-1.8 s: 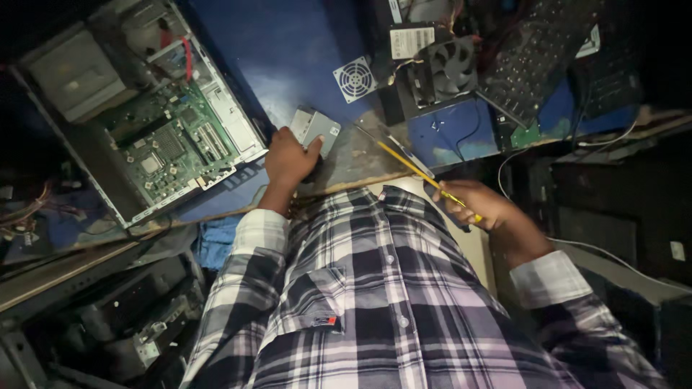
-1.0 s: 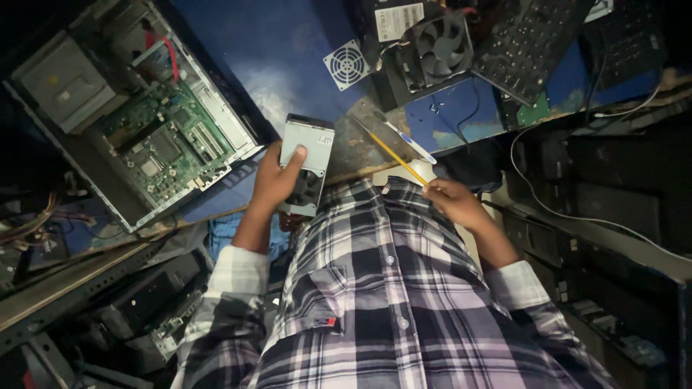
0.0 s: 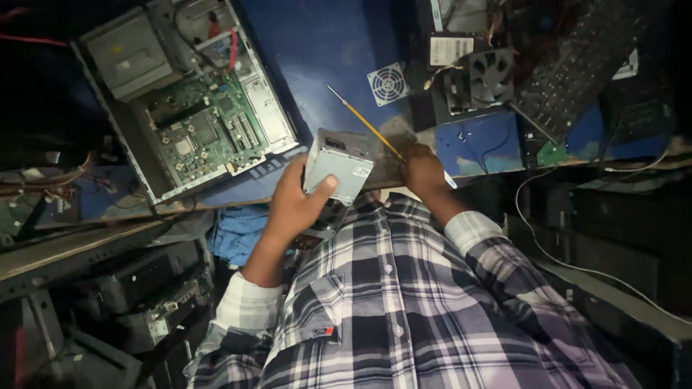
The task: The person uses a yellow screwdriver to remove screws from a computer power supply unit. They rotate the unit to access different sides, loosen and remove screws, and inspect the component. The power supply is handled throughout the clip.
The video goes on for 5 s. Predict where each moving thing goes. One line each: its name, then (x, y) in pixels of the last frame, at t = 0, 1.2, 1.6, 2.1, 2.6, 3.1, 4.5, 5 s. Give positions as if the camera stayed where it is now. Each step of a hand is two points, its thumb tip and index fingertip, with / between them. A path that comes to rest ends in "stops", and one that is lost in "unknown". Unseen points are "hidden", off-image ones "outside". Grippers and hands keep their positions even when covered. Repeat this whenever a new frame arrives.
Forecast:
gray power supply unit: (336, 182) (322, 199) (322, 199) (321, 192) (323, 188) (322, 189) (317, 193) (317, 197)
left hand: (334, 179)/(319, 159) (314, 159)/(314, 145) (312, 157)/(311, 147) (303, 168)/(305, 131) (311, 190)/(301, 149) (313, 190)/(303, 164) (311, 175)/(298, 169) (311, 168)/(302, 148)
right hand: (401, 164)/(404, 148) (332, 185)/(341, 145) (329, 182)/(336, 145) (338, 173)/(342, 141) (334, 180)/(344, 138) (333, 181)/(342, 139) (332, 186)/(334, 140) (333, 179)/(336, 144)

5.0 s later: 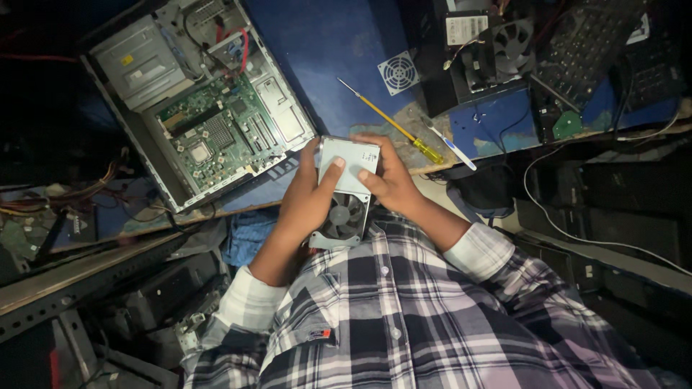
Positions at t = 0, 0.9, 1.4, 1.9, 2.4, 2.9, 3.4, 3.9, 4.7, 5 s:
gray power supply unit: (345, 191) (334, 196) stops
left hand: (339, 162)/(325, 144) (331, 158)/(326, 137) (333, 162)/(328, 145) (346, 171)/(333, 140) (345, 167)/(327, 140) (340, 165)/(326, 136) (340, 170)/(327, 139) stops
right hand: (359, 172)/(359, 137) (357, 194)/(351, 133) (359, 204)/(354, 132) (356, 200)/(357, 133) (357, 200)/(352, 132) (354, 199)/(348, 138) (353, 198)/(349, 139) (353, 196)/(350, 141) (352, 200)/(348, 145) (353, 200)/(347, 145)

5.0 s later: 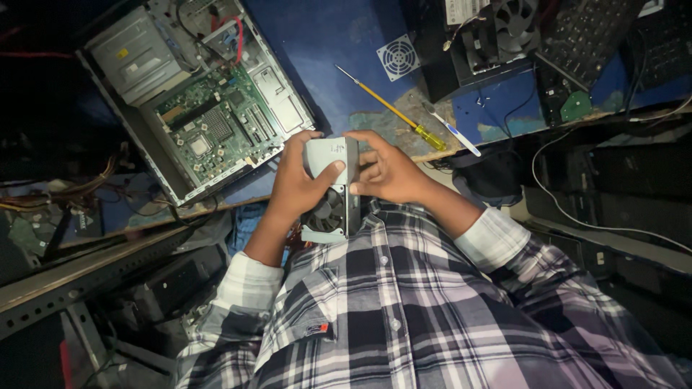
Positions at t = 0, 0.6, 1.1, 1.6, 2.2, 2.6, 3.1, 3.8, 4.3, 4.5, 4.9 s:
gray power supply unit: (330, 188) (331, 191) (330, 192) (334, 188) (333, 190) (322, 174) (327, 185) (321, 190) (318, 179) (315, 180) (310, 186)
yellow screwdriver: (391, 108) hidden hidden hidden hidden hidden hidden (390, 110) (418, 133) (439, 133) (440, 149)
left hand: (339, 165)/(317, 135) (344, 163)/(312, 138) (339, 154)/(319, 139) (336, 164)/(314, 131) (339, 165)/(317, 133) (325, 145)/(303, 115) (323, 158)/(303, 139) (316, 163)/(291, 146) (312, 157)/(282, 137) (312, 159)/(281, 139) (307, 164)/(274, 144)
right hand: (352, 190)/(344, 134) (350, 182)/(345, 133) (347, 176)/(349, 136) (351, 168)/(353, 133) (350, 170)/(351, 134) (337, 153)/(339, 116) (352, 143)/(332, 125) (414, 136)/(422, 121) (438, 167)/(441, 150) (485, 179)/(489, 153) (480, 188)/(481, 170)

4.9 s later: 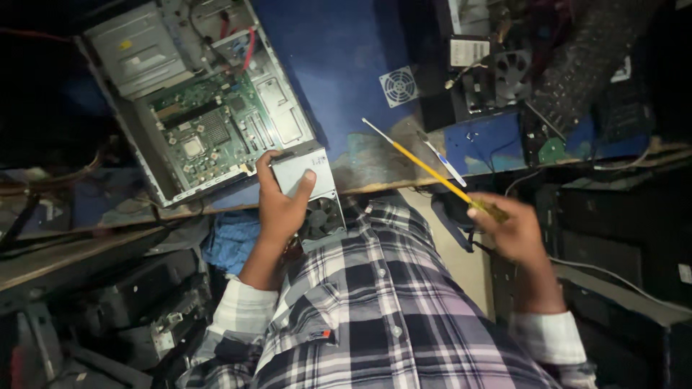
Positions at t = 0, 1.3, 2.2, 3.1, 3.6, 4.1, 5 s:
gray power supply unit: (311, 196) (315, 192) (314, 195) (314, 195) (292, 185) (287, 180) (288, 181)
yellow screwdriver: (435, 173) (441, 181) (438, 167) (439, 165) (425, 185) (405, 206) (404, 206)
left hand: (311, 174)/(281, 151) (315, 174)/(286, 151) (314, 175)/(286, 152) (314, 173)/(286, 150) (292, 165)/(258, 143) (294, 172)/(255, 148) (299, 173)/(258, 151)
right hand: (470, 213)/(471, 196) (452, 215)/(455, 204) (447, 201)/(449, 193) (450, 203)/(452, 194) (462, 237)/(462, 220) (450, 246)/(447, 229) (447, 246)/(444, 228)

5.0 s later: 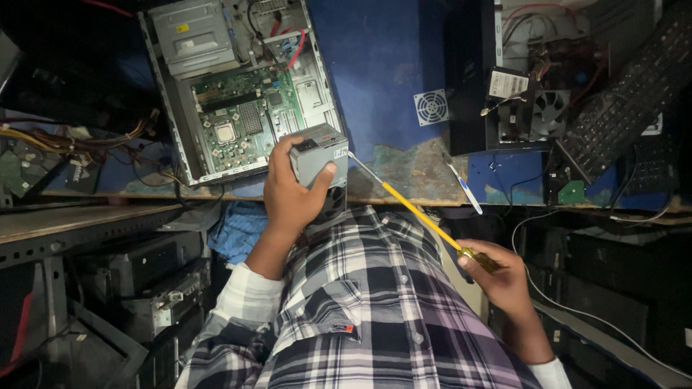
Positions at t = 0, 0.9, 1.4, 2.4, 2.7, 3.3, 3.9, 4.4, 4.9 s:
gray power supply unit: (320, 172) (315, 162) (307, 164) (305, 160) (303, 161) (339, 166) (413, 169) (424, 170) (418, 180)
yellow screwdriver: (423, 216) (422, 217) (420, 212) (418, 208) (411, 216) (442, 221) (550, 174) (556, 164) (550, 162)
left hand: (332, 166)/(297, 138) (331, 177)/(300, 150) (326, 180)/(295, 154) (323, 175)/(294, 150) (321, 174)/(296, 149) (356, 181)/(340, 151) (431, 159)/(421, 128) (441, 161)/(435, 132) (442, 160)/(446, 137)
right hand: (461, 262)/(461, 243) (473, 265)/(461, 252) (466, 256)/(464, 242) (464, 252)/(473, 239) (459, 238)/(456, 268) (488, 260)/(484, 267) (556, 195)/(573, 171) (541, 174)/(555, 157) (532, 173)/(515, 155)

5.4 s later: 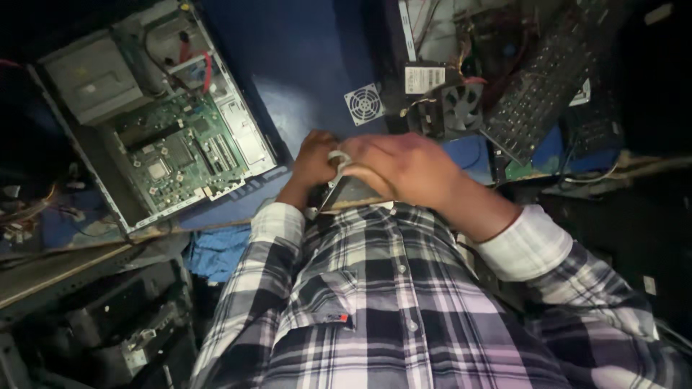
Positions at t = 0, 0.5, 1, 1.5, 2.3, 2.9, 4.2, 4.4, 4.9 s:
gray power supply unit: (329, 184) (322, 191) (324, 182) (321, 183) (322, 184) (316, 190) (320, 187) (322, 185) (323, 179)
yellow screwdriver: (363, 172) (351, 173) (370, 143) (349, 173) (360, 156) (344, 167) (360, 161) (362, 163) (371, 142)
right hand: (351, 178)/(346, 154) (321, 178)/(345, 172) (356, 120)/(354, 121) (331, 186)/(366, 169) (341, 140)/(338, 125) (314, 195)/(349, 185) (332, 174)/(327, 168) (336, 144)/(322, 143) (370, 139)/(355, 119)

